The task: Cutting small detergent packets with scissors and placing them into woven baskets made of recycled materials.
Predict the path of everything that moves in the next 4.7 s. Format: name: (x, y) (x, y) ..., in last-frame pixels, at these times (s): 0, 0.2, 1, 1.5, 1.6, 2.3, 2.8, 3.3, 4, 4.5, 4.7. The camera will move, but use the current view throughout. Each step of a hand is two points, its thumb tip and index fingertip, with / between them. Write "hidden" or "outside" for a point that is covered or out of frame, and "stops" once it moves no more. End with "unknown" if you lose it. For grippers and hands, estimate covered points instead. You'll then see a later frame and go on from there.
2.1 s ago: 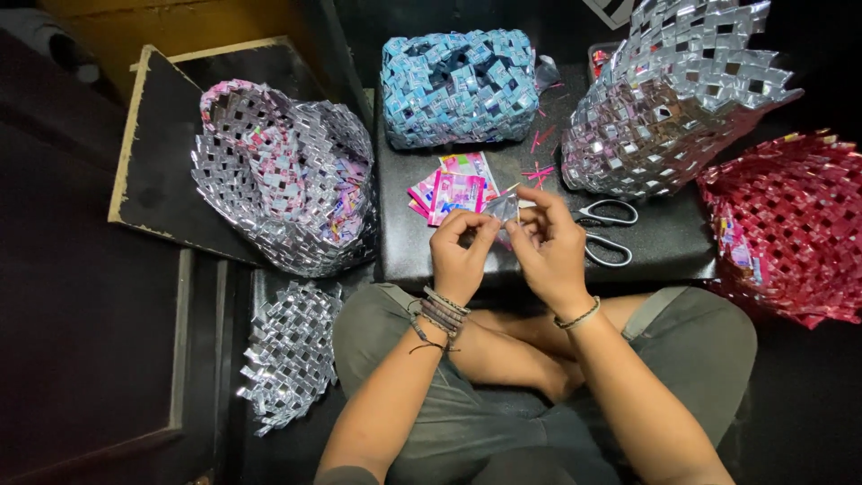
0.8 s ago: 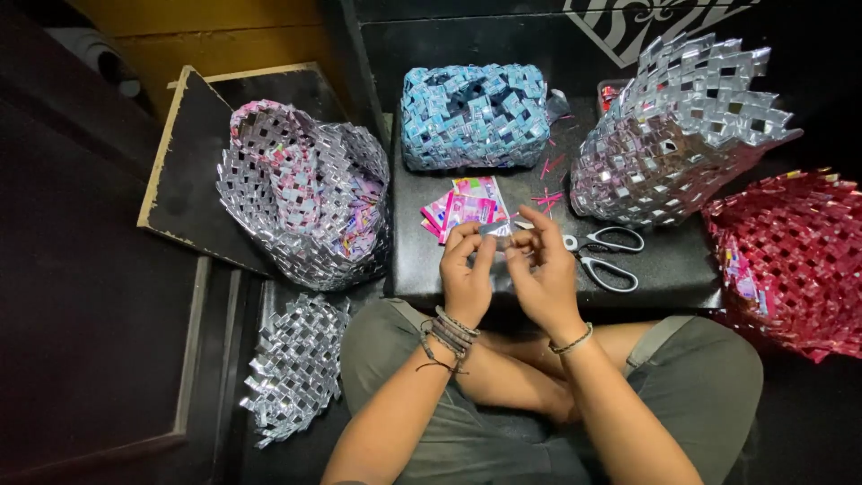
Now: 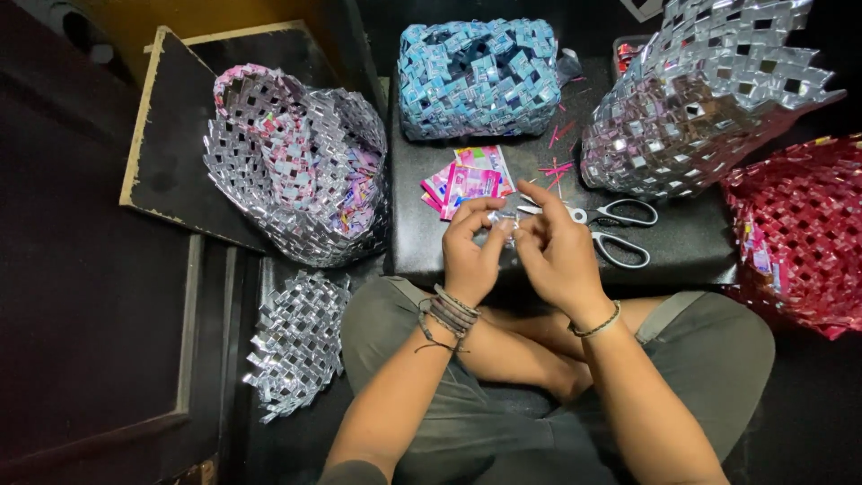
left hand: (507, 222)/(500, 239) (493, 219)/(489, 245) (490, 213)/(497, 241) (501, 221)/(496, 242) (500, 219)/(498, 242) (509, 221)/(499, 232) (504, 220)/(504, 240) (497, 216)/(502, 231) (516, 225)/(516, 250) (494, 215)/(520, 215) (491, 212)/(513, 215)
right hand: (524, 238)/(521, 184) (525, 231)/(517, 180) (521, 236)/(514, 195) (507, 240)/(505, 199) (510, 240)/(501, 205) (520, 214)/(522, 196) (531, 216)/(532, 185) (522, 222)/(513, 193) (532, 217)/(544, 173) (502, 235)/(517, 183) (521, 229)/(517, 186)

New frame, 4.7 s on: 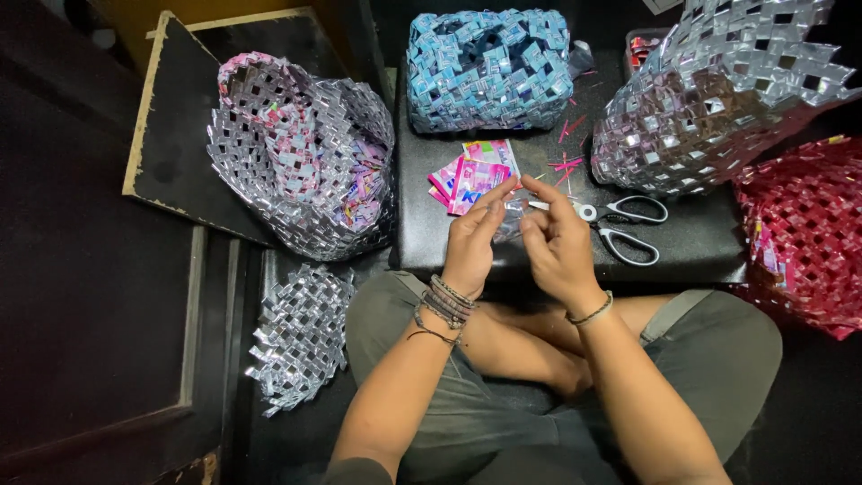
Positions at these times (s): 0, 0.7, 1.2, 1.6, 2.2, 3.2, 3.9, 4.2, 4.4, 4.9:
silver foil packet piece: (510, 220) (512, 209) (520, 217) (533, 216) (536, 212) (537, 215) (532, 225) stops
left hand: (500, 203)/(522, 207) (505, 207)/(528, 209) (520, 214)/(520, 223) (520, 216)/(524, 219) (511, 213)/(510, 208) (518, 219)/(515, 210) (516, 215)/(516, 212) (516, 215)/(517, 211) (511, 213)/(514, 210) (518, 216)/(516, 218)
right hand: (529, 221)/(527, 178) (523, 229)/(533, 174) (527, 233)/(535, 186) (525, 222)/(539, 214) (530, 221)/(546, 217) (536, 215)/(550, 222) (550, 213)/(554, 212) (519, 214)/(520, 209) (532, 209)/(525, 204) (531, 210)/(528, 199)

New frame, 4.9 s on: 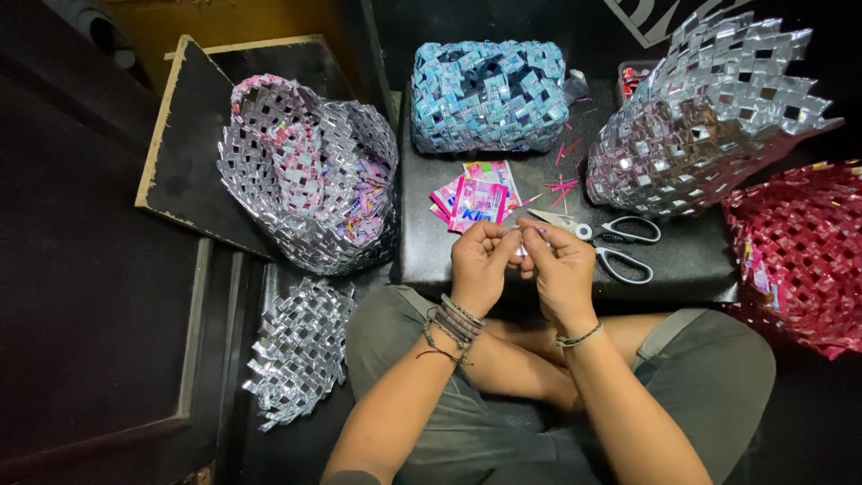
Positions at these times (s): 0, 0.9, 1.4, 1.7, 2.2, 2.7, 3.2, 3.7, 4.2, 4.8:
silver foil packet piece: (524, 242) (505, 234) (525, 241) (512, 240) (517, 241) (528, 245) (519, 245) (520, 250) (534, 253) (572, 244)
left hand: (514, 235)/(512, 237) (492, 225)/(502, 220) (513, 235)/(515, 245) (499, 232)/(501, 235) (492, 228)/(508, 223) (520, 239)/(519, 248) (509, 236)/(509, 236) (509, 229)/(526, 251) (526, 227)/(543, 254) (561, 224)/(580, 254)
right hand: (526, 230)/(524, 219) (512, 246)/(507, 238) (520, 230)/(520, 228) (514, 226)/(510, 232) (545, 225)/(526, 212) (537, 235)/(530, 216) (522, 238)/(519, 234) (524, 229)/(510, 234) (543, 230)/(521, 224) (597, 219)/(575, 220)

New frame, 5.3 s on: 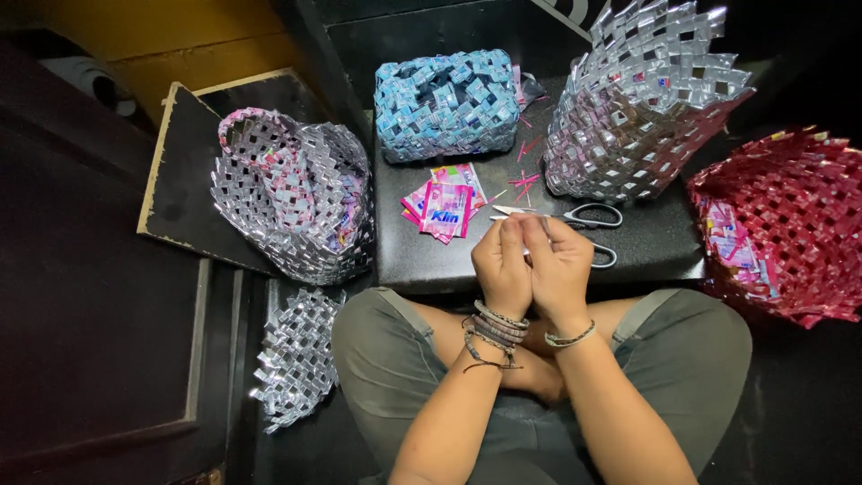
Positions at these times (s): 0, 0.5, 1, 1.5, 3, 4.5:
silver foil packet piece: (527, 252) (540, 218) (521, 230) (518, 235) (510, 234) (514, 241)
left hand: (496, 217)/(523, 243) (508, 239)/(502, 214) (506, 229)/(511, 240) (507, 229)/(514, 246) (468, 226)/(472, 220) (493, 229)/(501, 220)
right hand: (524, 219)/(513, 227) (557, 217)/(560, 184) (535, 230)/(526, 205) (519, 223)/(521, 232) (522, 238)/(521, 229) (540, 226)/(520, 220)

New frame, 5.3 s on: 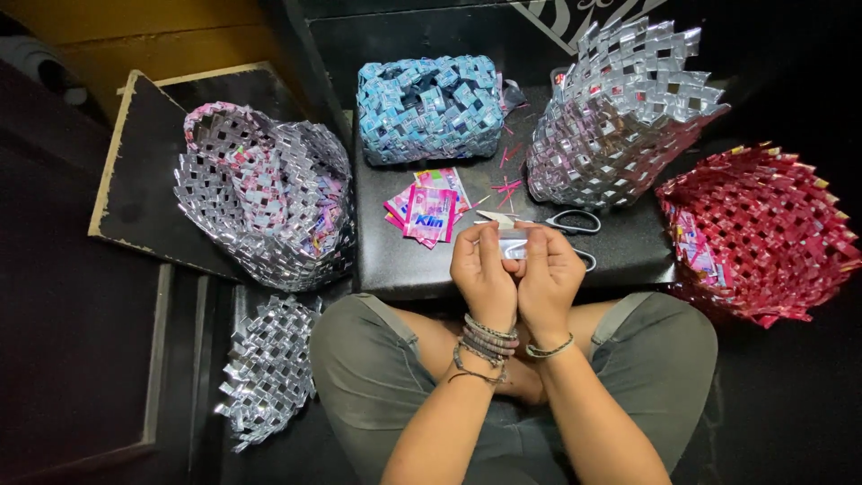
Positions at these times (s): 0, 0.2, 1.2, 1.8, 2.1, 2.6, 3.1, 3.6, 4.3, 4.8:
silver foil packet piece: (513, 244) (540, 229) hidden hidden hidden hidden hidden hidden hidden hidden
pink Klin detergent packet: (431, 214) (431, 214) (422, 211) (421, 193) (429, 196) (459, 200) (450, 213) (442, 215) (448, 209) (451, 211)
left hand: (481, 229)/(492, 225) (462, 215)/(472, 210) (421, 217)/(404, 199) (419, 209)/(412, 205) (421, 209)/(420, 205) (454, 215)/(457, 210) (444, 216)/(440, 207) (431, 216)/(434, 218) (441, 225)/(441, 217) (445, 230)/(443, 212)
right hand: (541, 230)/(521, 225) (576, 214)/(550, 206) (597, 151)/(595, 134) (521, 277)/(514, 273) (510, 246)/(507, 239) (460, 212)/(471, 186) (479, 231)/(487, 202) (560, 258)/(558, 226) stops

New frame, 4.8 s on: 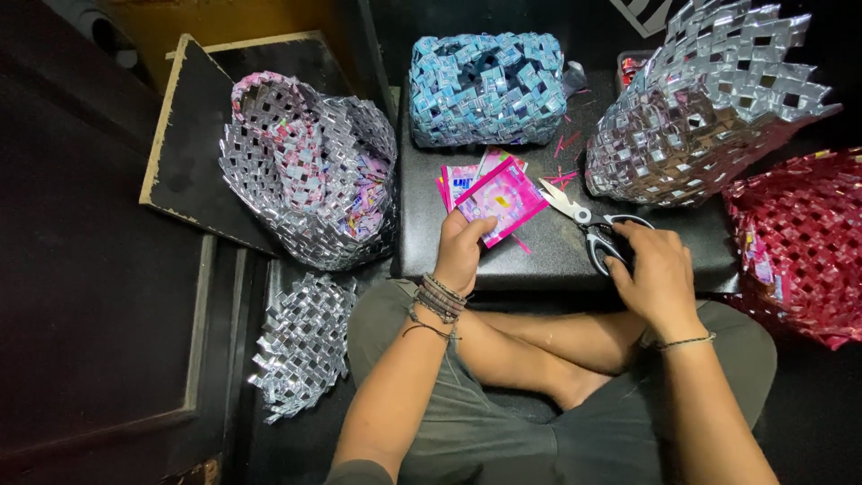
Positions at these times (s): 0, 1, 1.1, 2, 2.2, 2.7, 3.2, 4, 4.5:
pink Klin detergent packet: (501, 202) (499, 202) (498, 203) (490, 264) (492, 262) (517, 224) (511, 224) (499, 219) (494, 218)
black and white scissors: (583, 216) (584, 217) (584, 217) (584, 217) (584, 217) (584, 217) (586, 218) (593, 233) (567, 260)
left hand: (493, 221)/(492, 202) (488, 217)/(488, 203) (488, 217)/(489, 204) (491, 237)/(491, 251) (491, 231)/(500, 246) (515, 233)/(507, 210) (498, 217)/(501, 211) (481, 212)/(486, 211) (479, 213)/(482, 211)
right hand: (612, 264)/(616, 229) (610, 265)/(616, 231) (608, 263)/(616, 231) (517, 242)/(499, 232) (510, 251)/(500, 237) (543, 227)/(554, 232) (611, 255)/(616, 235) (597, 280)/(611, 237) (562, 301)/(572, 260)

